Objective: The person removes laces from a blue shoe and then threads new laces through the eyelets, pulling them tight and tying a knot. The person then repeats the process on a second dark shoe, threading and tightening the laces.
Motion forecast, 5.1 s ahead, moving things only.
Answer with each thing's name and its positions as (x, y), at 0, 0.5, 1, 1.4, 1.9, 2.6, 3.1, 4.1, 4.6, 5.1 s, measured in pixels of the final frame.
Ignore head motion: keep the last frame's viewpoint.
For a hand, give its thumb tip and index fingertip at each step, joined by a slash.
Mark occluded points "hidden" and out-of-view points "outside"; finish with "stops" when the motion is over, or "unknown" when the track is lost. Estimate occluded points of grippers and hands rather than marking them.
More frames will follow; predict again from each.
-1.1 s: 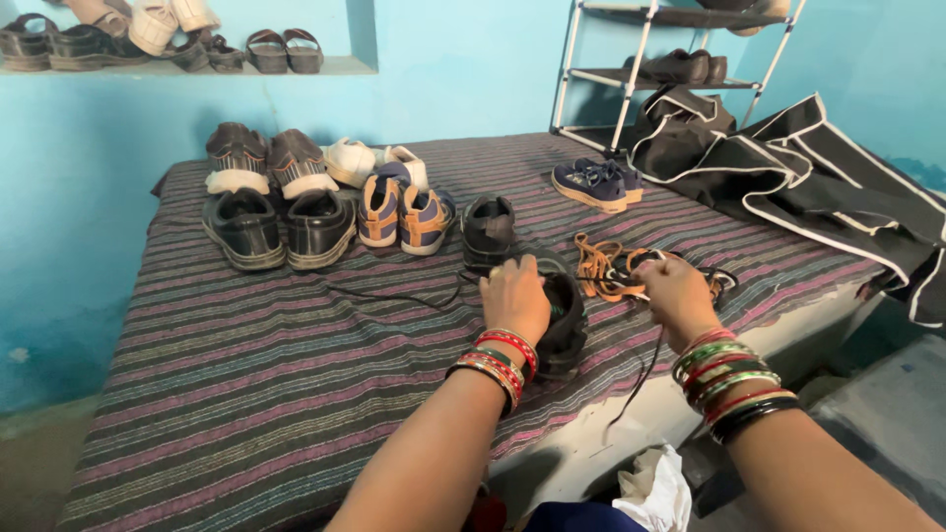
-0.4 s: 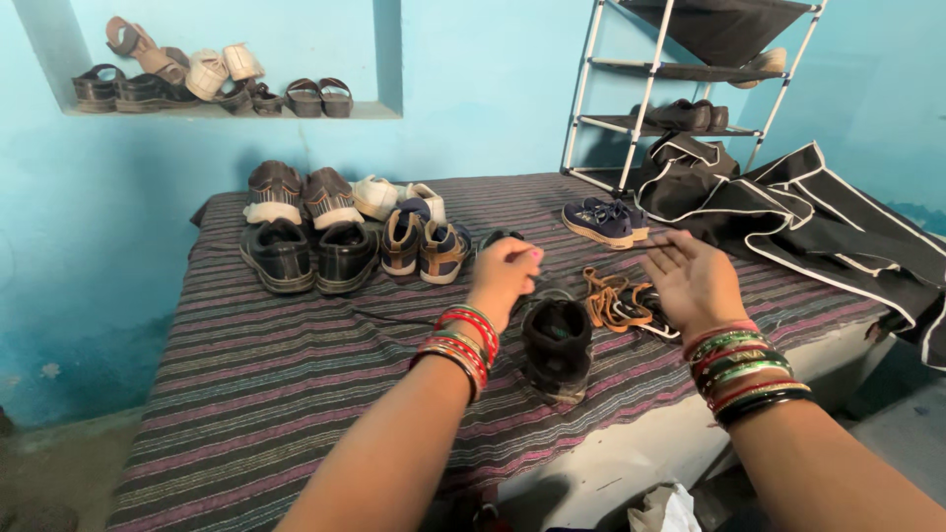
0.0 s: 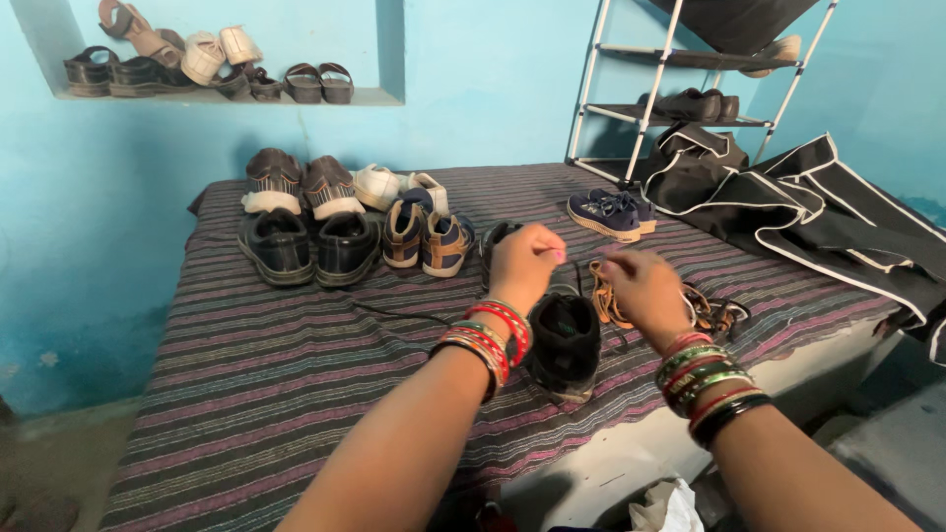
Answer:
black shoelace: (576, 273) (547, 300) (527, 306) (525, 304) (529, 305) (527, 307) (538, 297) (449, 320) (457, 326) (500, 307)
left hand: (557, 251)/(558, 245) (540, 300)/(533, 299) (527, 308)/(525, 304) (528, 306)/(525, 300) (532, 308)/(530, 303) (530, 309)/(528, 301) (536, 286)/(537, 292) (353, 287)/(349, 280) (512, 303)/(514, 302) (482, 303)/(491, 293)
right hand: (608, 268)/(609, 258) (573, 289)/(568, 285) (549, 307)/(552, 305) (544, 305)/(548, 302) (542, 311)/(552, 309) (540, 310)/(549, 308) (545, 305)/(553, 303) (561, 307)/(572, 280) (566, 307)/(574, 287) (572, 303)/(573, 294)

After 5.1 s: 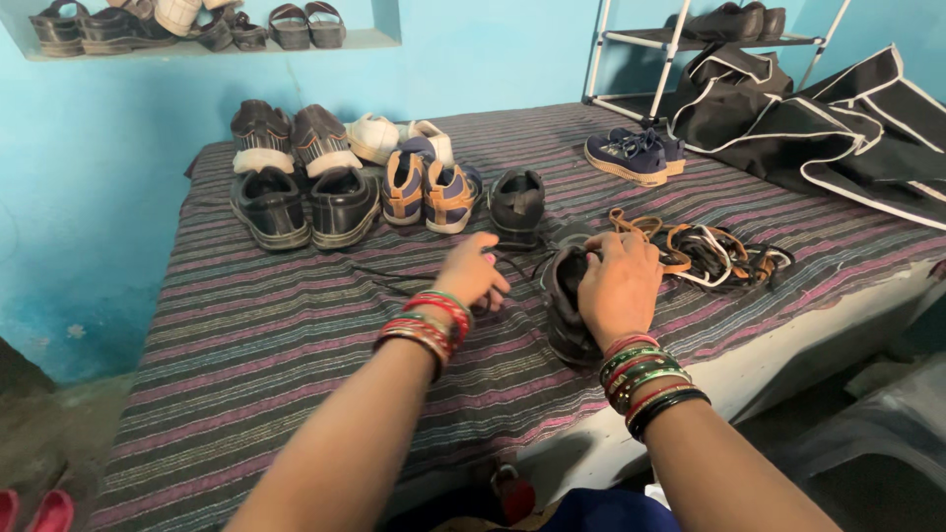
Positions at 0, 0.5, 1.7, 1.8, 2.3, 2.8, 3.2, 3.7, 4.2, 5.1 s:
black sneaker: (571, 299) (571, 300) (575, 299) (575, 299) (574, 298) (576, 298) (582, 303) (590, 300) stops
black shoelace: (510, 263) (515, 262) (491, 216) (492, 216) (526, 230) (590, 212) (616, 229) (603, 250) (605, 262) (614, 254)
left hand: (491, 259)/(500, 248) (488, 255)/(495, 246) (405, 167)/(394, 166) (404, 153)/(395, 155) (509, 154)/(523, 136) (554, 188)/(578, 183) (609, 222)/(635, 186) (582, 233)/(587, 229) (583, 251)/(581, 251) (583, 260)/(590, 245)
right hand: (591, 256)/(592, 246) (591, 257)/(590, 249) (596, 258)/(584, 246) (598, 260)/(583, 245) (605, 245)/(612, 223) (614, 243)/(613, 224) (624, 219)/(627, 225) (611, 259)/(611, 254) (617, 266)/(605, 264) (644, 246)/(632, 249)

